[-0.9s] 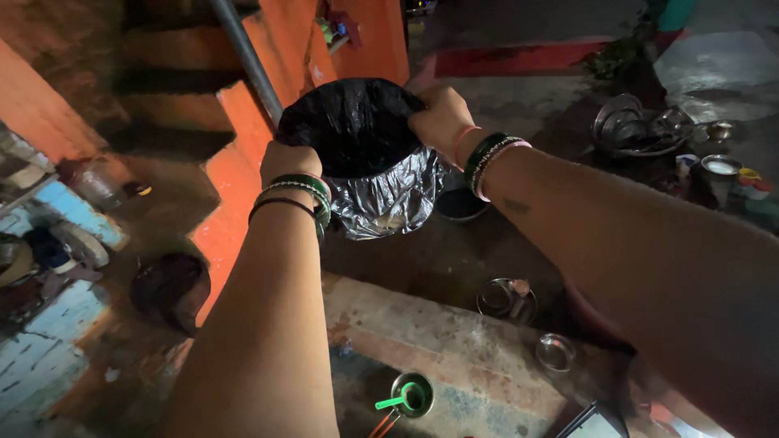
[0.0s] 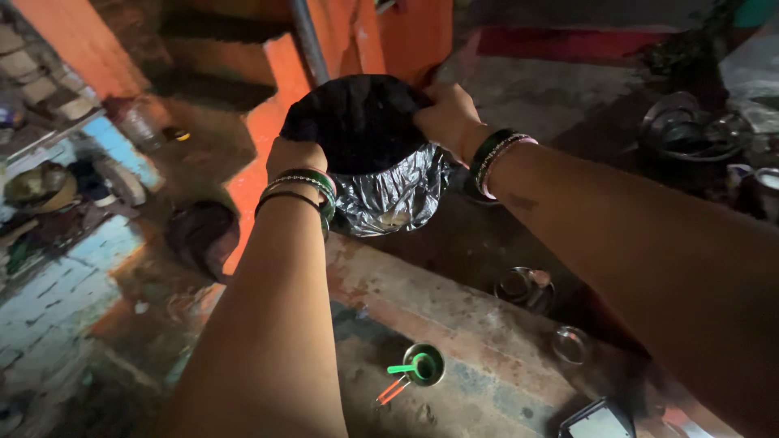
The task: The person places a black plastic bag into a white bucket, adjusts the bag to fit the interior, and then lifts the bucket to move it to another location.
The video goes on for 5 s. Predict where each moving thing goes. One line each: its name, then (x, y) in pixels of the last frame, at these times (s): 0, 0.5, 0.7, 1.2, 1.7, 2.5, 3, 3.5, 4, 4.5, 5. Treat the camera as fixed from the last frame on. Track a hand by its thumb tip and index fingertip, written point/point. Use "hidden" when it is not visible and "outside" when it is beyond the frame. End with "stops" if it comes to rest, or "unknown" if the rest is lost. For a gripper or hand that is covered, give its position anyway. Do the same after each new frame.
bucket lined with black plastic bag: (368, 152) (308, 184) (285, 199) (227, 233) (167, 280) outside outside outside outside outside outside
left hand: (302, 142)/(303, 142) (235, 186)/(234, 170) (215, 205)/(223, 204) (153, 256)/(148, 256) (77, 297)/(69, 299) outside outside outside outside outside outside
right hand: (419, 117)/(413, 106) (351, 148)/(347, 136) (325, 158)/(323, 148) (264, 183)/(255, 171) (203, 218)/(190, 205) (16, 307)/(7, 301) outside outside outside outside outside

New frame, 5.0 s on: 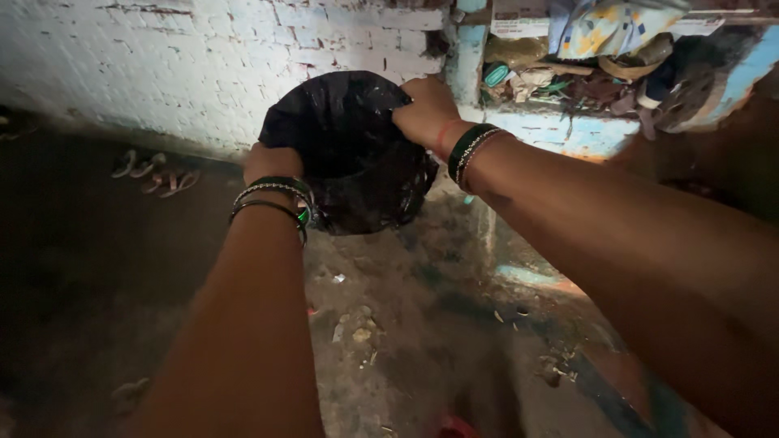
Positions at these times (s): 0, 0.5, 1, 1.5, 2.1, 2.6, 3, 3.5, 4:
bucket lined with black plastic bag: (349, 151) (355, 126) (371, 96) (400, 89) (396, 70) (335, 49) (277, 52) (202, 44) (129, 56)
left hand: (281, 156)/(276, 156) (294, 133)/(288, 135) (313, 105)/(306, 106) (345, 91)/(337, 95) unknown
right hand: (399, 111)/(400, 106) (403, 87)/(401, 89) (412, 53)/(407, 46) (437, 50)/(432, 44) (428, 36)/(426, 33) (365, 15)/(359, 9) (305, 17)/(297, 12) (223, 8)/(211, 4) (145, 14)/(135, 11)

